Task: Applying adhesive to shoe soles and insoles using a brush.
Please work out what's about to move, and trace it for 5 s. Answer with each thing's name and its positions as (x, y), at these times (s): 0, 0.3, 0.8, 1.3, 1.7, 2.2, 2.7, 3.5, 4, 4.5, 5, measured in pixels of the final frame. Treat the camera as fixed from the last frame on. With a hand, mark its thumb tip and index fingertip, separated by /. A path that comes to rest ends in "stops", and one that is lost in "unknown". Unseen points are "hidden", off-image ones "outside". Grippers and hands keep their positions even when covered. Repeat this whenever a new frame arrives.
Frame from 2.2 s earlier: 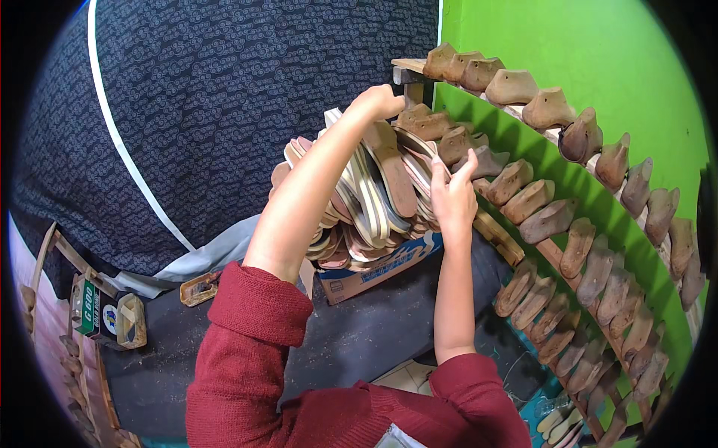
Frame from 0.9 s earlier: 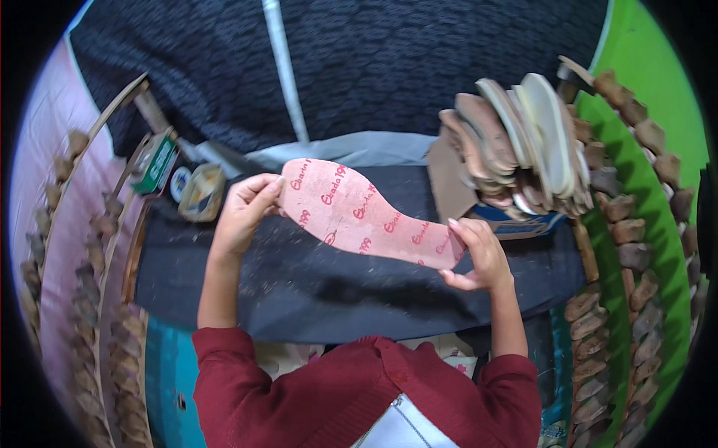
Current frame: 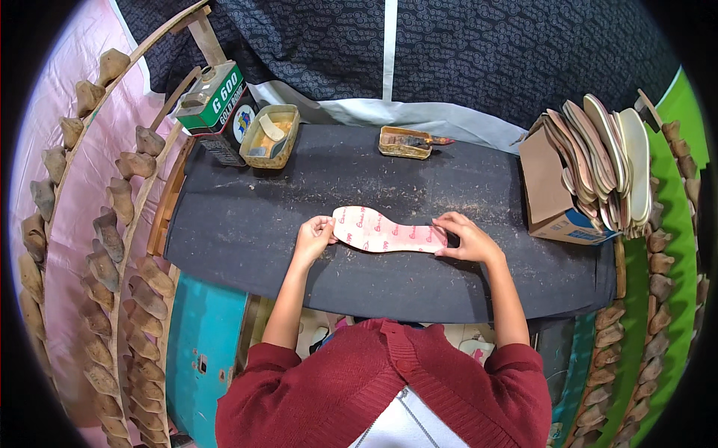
glue brush with orange handle: (422, 141) (422, 141) (416, 130) (425, 124) (442, 134) (402, 216) (426, 228) (425, 224) (418, 223) (472, 226) (461, 223)
left hand: (334, 221)/(336, 222) (336, 220)/(338, 221) (337, 224)/(339, 226) (341, 223)/(343, 224) (345, 221)/(349, 223) (349, 225)/(348, 227) stops
right hand: (444, 251)/(438, 219) (457, 148)/(458, 149) (428, 116)/(424, 122) (433, 129)/(433, 120) (469, 136)/(460, 135) (441, 204)/(430, 208) (460, 221)/(455, 222) (441, 207)/(444, 208) (433, 209)/(436, 209) (493, 208)/(493, 212) (487, 205)/(485, 210)

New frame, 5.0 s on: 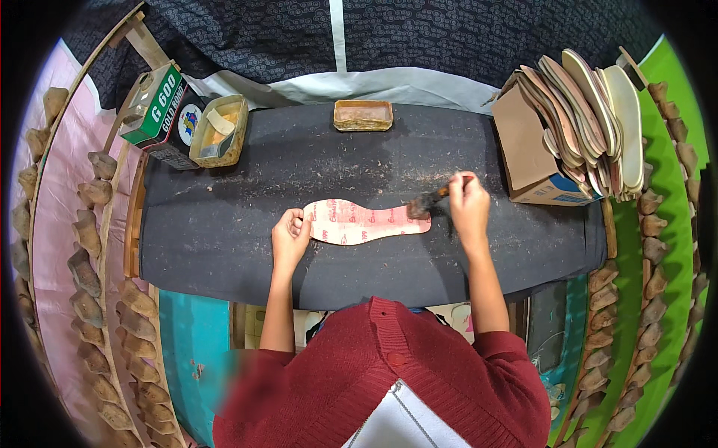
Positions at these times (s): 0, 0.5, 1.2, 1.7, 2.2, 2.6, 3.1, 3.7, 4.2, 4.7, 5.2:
glue brush with orange handle: (432, 198) (423, 209) (438, 212) (426, 220) (426, 219) (446, 218) (441, 216) (448, 216) (454, 212) (442, 220) (452, 211)
right hand: (459, 175)/(458, 180) (449, 188)/(450, 190) (464, 196)/(464, 196) (447, 205)/(449, 205) (443, 206)/(446, 205) (463, 203)/(465, 203) (459, 203)/(461, 202) (468, 201)/(468, 201) (475, 199)/(472, 201) (467, 202)/(466, 203) (475, 194)/(474, 197)

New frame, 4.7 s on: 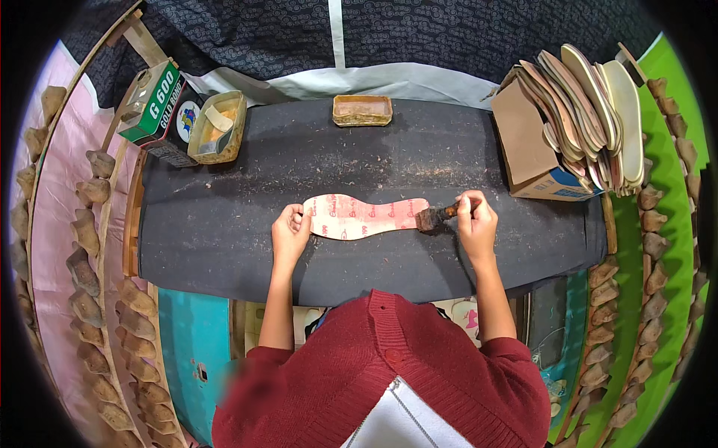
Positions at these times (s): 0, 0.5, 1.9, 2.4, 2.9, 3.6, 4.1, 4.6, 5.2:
glue brush with orange handle: (442, 214) (452, 205) (369, 96) (382, 85) (385, 150) (356, 218) (351, 217) (368, 222) (345, 222)
right hand: (467, 195)/(466, 197) (475, 188)/(473, 191) (369, 83)/(371, 81) (402, 67)/(397, 71) (435, 132)/(415, 139) (389, 210)/(383, 201) (362, 219)/(366, 199) (378, 218)/(386, 211) (349, 227)/(361, 205)

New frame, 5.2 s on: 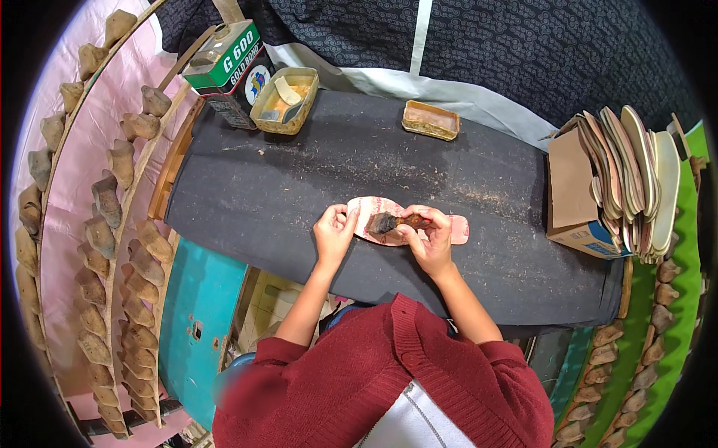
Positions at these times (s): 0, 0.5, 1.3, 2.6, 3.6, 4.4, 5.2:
glue brush with orange handle: (397, 222) (398, 226) (396, 233) (395, 245) (436, 236) (420, 236) (418, 239)
right hand: (399, 228)/(418, 209) (409, 229)/(423, 224) (404, 240)/(416, 227) (398, 252)/(408, 247) (441, 231)/(446, 229) (430, 235)/(436, 233) (423, 232)/(429, 230)

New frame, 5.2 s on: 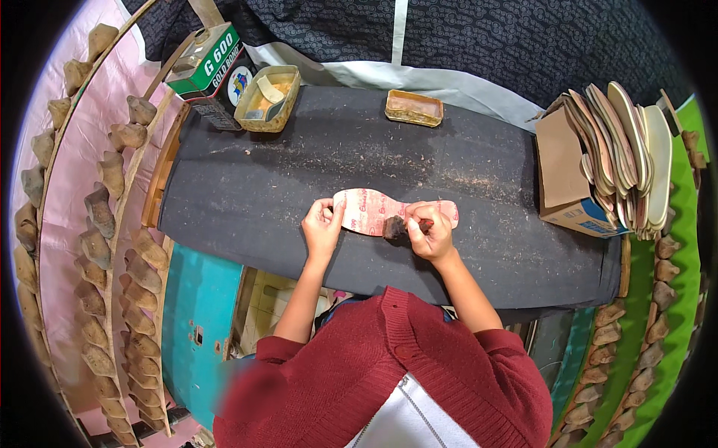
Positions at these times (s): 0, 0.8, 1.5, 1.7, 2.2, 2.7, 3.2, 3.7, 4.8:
pink printed insole: (394, 214) (392, 215) (391, 215) (392, 214) (392, 215) (394, 213) (393, 213) (394, 210) (255, 336)
glue brush with orange handle: (406, 226) (431, 224) (447, 225) (463, 220) (476, 220) (474, 163) (433, 104) (440, 108) (428, 117)
left hand: (341, 203)/(338, 204) (341, 204)/(337, 205) (340, 205)/(336, 204) (340, 204)/(336, 204) (339, 205)/(336, 205) (340, 202)/(336, 202) (337, 203)/(335, 200) (334, 198)/(334, 196) (202, 338)/(206, 331)
right hand: (411, 219)/(416, 217) (442, 218)/(448, 217) (458, 219)/(463, 220) (471, 212)/(477, 214) (494, 210)/(498, 212) (515, 160)/(513, 158) (462, 99)/(460, 97) (462, 103)/(460, 104) (210, 322)/(216, 323)

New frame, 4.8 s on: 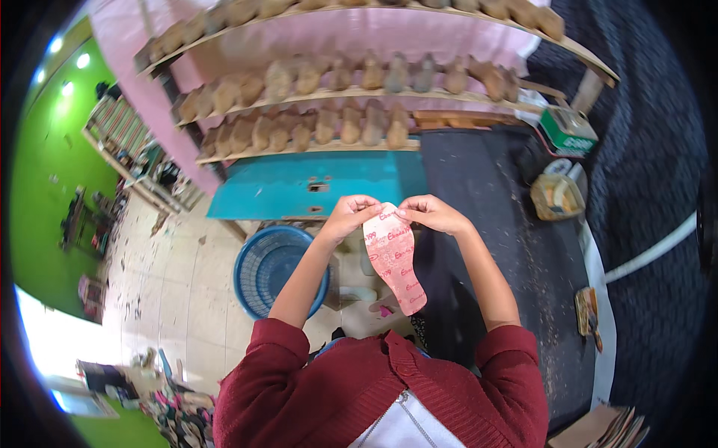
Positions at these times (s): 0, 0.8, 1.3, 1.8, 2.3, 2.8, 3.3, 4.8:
pink printed insole: (395, 256) (287, 266) (288, 267) (289, 265) (303, 269) (304, 280) (298, 277) (298, 277)
left hand: (381, 206)/(383, 207) (259, 244)/(265, 244) (262, 249)/(267, 251) (271, 246)/(275, 250) (288, 250)/(290, 254) (293, 260)/(292, 263) (293, 278)/(278, 273) unknown
right hand: (402, 212)/(398, 217) (286, 229)/(288, 236) (291, 238)/(291, 239) (325, 251)/(324, 254) (336, 269)/(336, 266) (331, 287)/(332, 273) (332, 288)/(334, 273) (378, 332)/(409, 320)

